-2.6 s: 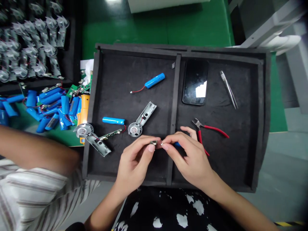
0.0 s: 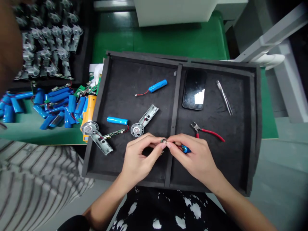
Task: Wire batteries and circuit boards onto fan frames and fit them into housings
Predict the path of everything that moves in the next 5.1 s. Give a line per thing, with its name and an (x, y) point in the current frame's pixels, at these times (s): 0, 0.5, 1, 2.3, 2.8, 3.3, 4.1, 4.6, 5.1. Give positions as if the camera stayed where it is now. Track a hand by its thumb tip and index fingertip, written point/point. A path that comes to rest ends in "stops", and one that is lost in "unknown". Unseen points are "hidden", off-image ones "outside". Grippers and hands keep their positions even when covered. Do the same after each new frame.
small green circuit board: (164, 142) (162, 137) (160, 132) hidden (242, 94) stops
blue battery with wire lead: (185, 149) (196, 141) (206, 134) (227, 133) stops
small green circuit board: hidden hidden hidden hidden (49, 67) hidden (162, 146) (170, 140) (170, 139)

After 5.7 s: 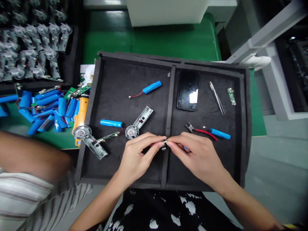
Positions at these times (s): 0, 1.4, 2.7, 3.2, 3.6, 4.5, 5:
small green circuit board: (164, 144) (166, 145) (168, 153) (151, 144) (107, 156) (130, 131) (141, 147)
blue battery with wire lead: (186, 148) hidden (187, 145) (169, 158) (132, 161) (111, 154) (101, 150)
fan frame with round head: (139, 124) (139, 124) (139, 124) (139, 124) (139, 124) (144, 133) (147, 133)
left hand: (162, 144)/(169, 138) (163, 148)/(170, 141) (168, 151)/(172, 147) (144, 154)/(146, 151) (111, 157)/(117, 153) (131, 136)/(135, 137) (147, 149)/(142, 150)
right hand: (171, 144)/(167, 145) (173, 146)/(170, 146) (170, 149)/(171, 151) (162, 144)/(160, 146) (130, 156)/(129, 154) (144, 143)/(137, 139) (144, 140)/(140, 138)

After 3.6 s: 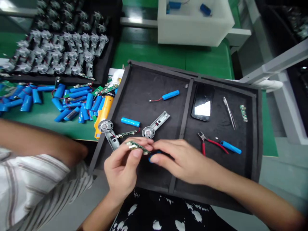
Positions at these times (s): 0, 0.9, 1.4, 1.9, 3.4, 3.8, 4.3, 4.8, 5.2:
small green circuit board: (137, 148) (150, 131) (156, 147) (153, 144) (158, 144) (158, 146) (148, 149) (149, 146) (154, 143)
blue battery with wire lead: (154, 157) (133, 147) (123, 143) stops
fan frame with round head: (155, 126) (160, 135) (162, 135) hidden (168, 142) (166, 143) (165, 144) (163, 135) (165, 137)
left hand: (140, 149)/(146, 146) (152, 135)/(153, 136) (162, 149)/(157, 150) (156, 144)/(155, 148) (157, 147)/(158, 149) (158, 148)/(158, 150) (151, 149)/(154, 149) (152, 145)/(153, 147) (153, 144)/(154, 146)
right hand: (154, 152)/(151, 150) (161, 143)/(154, 139) (160, 141)/(156, 138) (163, 141)/(159, 139) (164, 144)/(165, 146) (163, 144)/(163, 147) (168, 151)/(164, 134) (169, 137)/(167, 124) (172, 143)/(169, 121)

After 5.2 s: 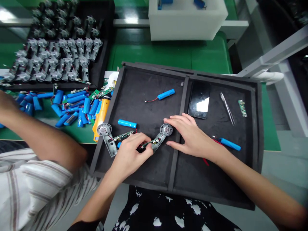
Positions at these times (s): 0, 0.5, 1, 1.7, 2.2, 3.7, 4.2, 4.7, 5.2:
small green circuit board: (150, 144) (150, 143) (147, 145) (147, 144) (147, 144) (178, 128) (174, 130) (175, 132) (173, 131)
blue battery with wire lead: (119, 145) (119, 145) (119, 145) (119, 145) (119, 145) (157, 133) (166, 130) (164, 140) (158, 143)
fan frame with round head: (161, 137) (161, 136) (161, 136) (161, 136) (161, 135) (191, 108) (182, 108) (181, 112) (175, 111)
left hand: (149, 144)/(150, 146) (150, 144)/(151, 146) (150, 144)/(151, 146) (151, 143)/(152, 144) (152, 144)/(152, 144) (158, 134)/(165, 126) (169, 134)/(168, 127) (176, 139)/(170, 137) (170, 138)/(164, 135)
right hand: (169, 142)/(164, 121) (170, 136)/(164, 119) (170, 136)/(165, 121) (170, 136)/(165, 118) (170, 136)/(164, 118) (187, 117)/(182, 110) (177, 116)/(172, 112) (178, 119)/(172, 110) (171, 127)/(169, 111)

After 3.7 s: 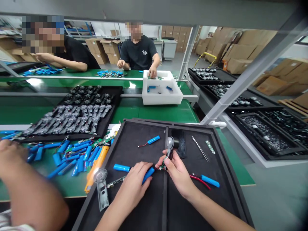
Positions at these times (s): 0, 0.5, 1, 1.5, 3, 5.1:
small green circuit board: (162, 167) (160, 170) (162, 171) (159, 171) (147, 169) hidden
blue battery with wire lead: (148, 175) (154, 170) (152, 179) (148, 183) (134, 183) (106, 156)
fan frame with round head: (169, 151) (165, 151) (164, 154) (160, 154) (150, 154) (107, 138)
left hand: (149, 177)/(155, 168) (157, 174)/(156, 168) (162, 178)/(159, 177) (158, 177)/(154, 176) (143, 179)/(143, 177) unknown
right hand: (167, 158)/(164, 153) (161, 157)/(158, 155) (162, 160)/(159, 153) (157, 167)/(156, 154) (145, 164)/(146, 153) (103, 143)/(113, 135)

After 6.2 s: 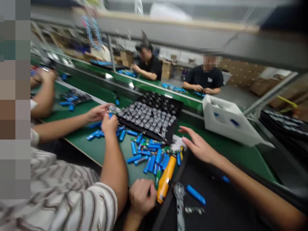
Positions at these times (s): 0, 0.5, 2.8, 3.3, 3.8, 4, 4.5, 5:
fan frame with round head: (180, 205) (187, 203) outside outside (247, 228) (242, 221) (231, 226) (229, 229)
small green circuit board: (194, 210) (194, 210) outside outside outside outside outside outside
blue battery with wire lead: (196, 194) (196, 194) hidden hidden outside outside outside outside
metal tweezers: outside outside outside outside outside (304, 222) outside outside
left hand: (149, 169)/(147, 165) (186, 206)/(177, 190) outside outside outside/(242, 221) outside/(244, 222) outside/(225, 200) outside/(226, 212)
right hand: (181, 138)/(179, 127) outside/(223, 226) outside outside outside (307, 227)/outside outside outside

